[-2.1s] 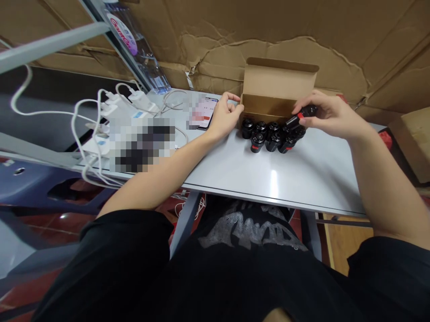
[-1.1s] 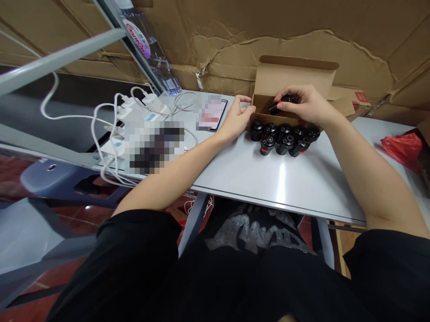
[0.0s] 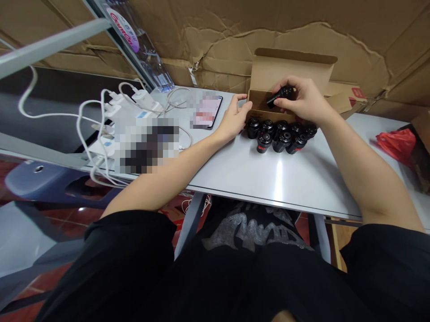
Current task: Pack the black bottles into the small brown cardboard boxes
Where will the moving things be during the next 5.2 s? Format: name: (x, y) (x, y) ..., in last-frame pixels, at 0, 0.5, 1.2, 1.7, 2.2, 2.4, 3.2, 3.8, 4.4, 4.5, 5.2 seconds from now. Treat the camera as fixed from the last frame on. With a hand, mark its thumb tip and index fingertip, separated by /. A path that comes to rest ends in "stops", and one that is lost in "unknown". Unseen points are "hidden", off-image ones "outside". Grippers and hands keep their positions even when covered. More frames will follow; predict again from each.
black bottle with red label: (280, 96) (278, 97) (281, 96) (279, 96) (281, 96) (281, 95) (281, 96) (278, 96) (289, 82) (290, 81) (272, 88)
left hand: (255, 95)/(248, 99) (255, 94)/(248, 99) (253, 94)/(249, 99) (252, 97)/(249, 99) (253, 96)/(249, 99) (253, 97)/(249, 99) (256, 97)/(251, 94) (257, 100)/(256, 107) (276, 98)/(273, 87) (277, 98)/(273, 86) (268, 104)/(277, 85)
right hand: (266, 106)/(264, 92) (267, 113)/(265, 94) (267, 109)/(272, 96) (267, 110)/(273, 95) (268, 107)/(274, 96) (268, 108)/(274, 95) (267, 107)/(274, 95) (268, 111)/(272, 96) (274, 99)/(282, 80) (276, 98)/(284, 77) (269, 92)/(272, 73)

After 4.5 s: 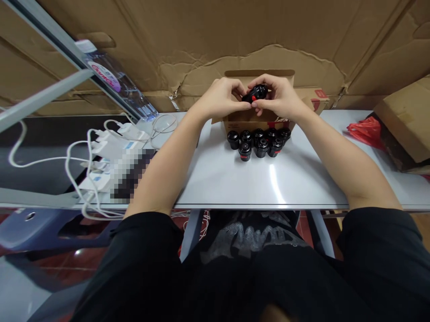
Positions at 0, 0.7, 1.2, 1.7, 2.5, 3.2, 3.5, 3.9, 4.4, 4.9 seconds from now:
black bottle with red label: (255, 94) (241, 102) (230, 111) (230, 114) stops
black bottle with red label: (275, 147) (275, 147) (275, 147) (275, 147) (275, 147) (273, 148) (279, 136) (276, 105) (269, 104) (264, 102)
left hand: (249, 109)/(244, 100) (243, 115)/(248, 98) (230, 123)/(233, 110) (229, 125)/(232, 115) (238, 115)/(233, 108) (247, 105)/(246, 95) (259, 76)/(257, 83) (283, 101)/(279, 104) (279, 108)/(272, 109) (267, 90)/(262, 105)
right hand: (247, 111)/(250, 92) (239, 106)/(240, 89) (253, 117)/(248, 119) (251, 118)/(248, 120) (247, 120)/(241, 112) (265, 159)/(270, 143) (278, 140)/(283, 135) (276, 103)/(285, 97) (272, 102)/(279, 102) (262, 104)/(273, 95)

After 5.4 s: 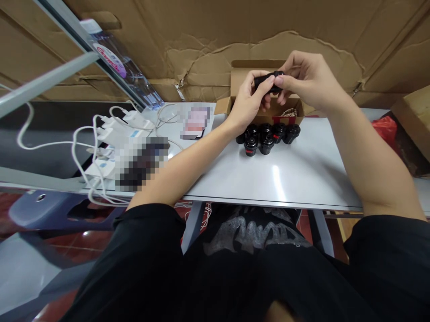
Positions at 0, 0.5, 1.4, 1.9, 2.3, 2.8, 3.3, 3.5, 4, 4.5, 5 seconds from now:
black bottle with red label: (268, 83) (263, 86) (251, 82) (253, 87) (249, 81) (253, 86) (254, 94) (251, 93) (246, 106) (246, 111) (247, 113)
small brown cardboard box: (266, 98) (266, 98) (270, 98) (270, 99) (274, 99) stops
left hand: (271, 74)/(270, 80) (269, 74)/(261, 82) (260, 79)/(251, 75) (263, 91)/(256, 82) (258, 82)/(251, 78) (263, 84)/(254, 81) (263, 97)/(257, 89) (258, 100)/(255, 90) (246, 114)/(257, 106) (245, 117)/(249, 114) (245, 119)/(249, 117)
right hand: (265, 87)/(283, 80) (262, 78)/(276, 85) (303, 112)/(316, 113) (304, 112)/(314, 119) (306, 114)/(316, 119) (305, 115)/(320, 118) (313, 114)/(321, 117) (316, 115)/(321, 118) (317, 114)/(318, 119) stops

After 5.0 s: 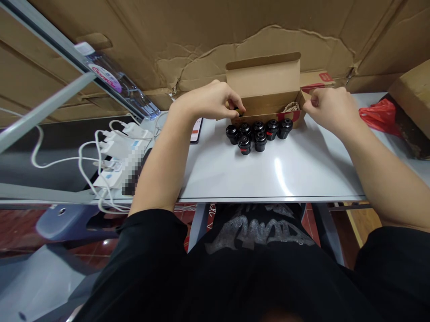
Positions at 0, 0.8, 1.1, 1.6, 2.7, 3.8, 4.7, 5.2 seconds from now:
black bottle with red label: (239, 112) (235, 109) (236, 109) (228, 118) (229, 116) hidden hidden hidden
black bottle with red label: (260, 141) (260, 141) (260, 141) (260, 141) (258, 141) (258, 147) (264, 142) (266, 97)
left hand: (236, 118)/(240, 116) (241, 120)/(245, 96) (242, 121)/(246, 97) (232, 115)/(223, 107) (238, 113)/(234, 111) (238, 119)/(236, 117) (237, 111)/(241, 115) (242, 109)/(246, 115)
right hand: (306, 105)/(310, 110) (238, 118)/(234, 114) (244, 113)/(237, 110) (237, 114)/(229, 113) (260, 145)/(262, 137) (265, 148)/(260, 146) (265, 146)/(264, 145) (271, 95)/(258, 98)

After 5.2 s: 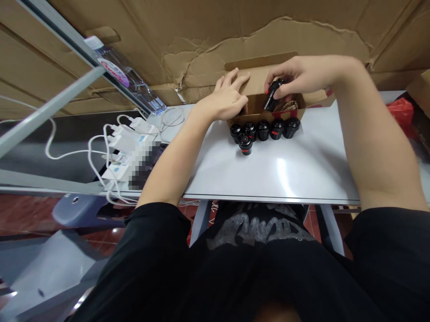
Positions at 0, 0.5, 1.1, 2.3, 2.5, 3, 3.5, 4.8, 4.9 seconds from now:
black bottle with red label: (273, 94) (269, 103) (261, 90) (263, 96) (262, 98) (263, 98) (262, 98) (260, 102) (261, 102)
left hand: (248, 105)/(251, 113) (245, 106)/(244, 116) (228, 99)/(224, 98) (238, 104)/(228, 105) stops
right hand: (279, 92)/(265, 95) (270, 103)/(277, 116) (258, 102)/(254, 96) (256, 108)/(253, 98) (255, 109)/(252, 100) (256, 112)/(254, 101) (255, 112)/(251, 102) (253, 116)/(248, 108) (252, 116)/(248, 109)

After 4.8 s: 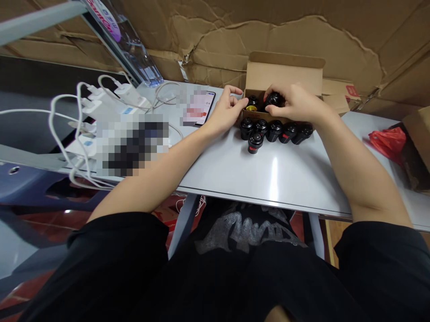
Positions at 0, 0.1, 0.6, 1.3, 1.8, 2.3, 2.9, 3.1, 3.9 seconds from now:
black bottle with red label: (272, 102) (272, 102) (272, 101) (271, 102) (267, 106) (267, 107) (265, 108) stops
right hand: (265, 114)/(261, 105) (265, 114)/(261, 106) (262, 112)/(259, 102) (258, 109)/(257, 101) (258, 106)/(260, 109) (262, 114)/(259, 110) (266, 115)/(260, 112) stops

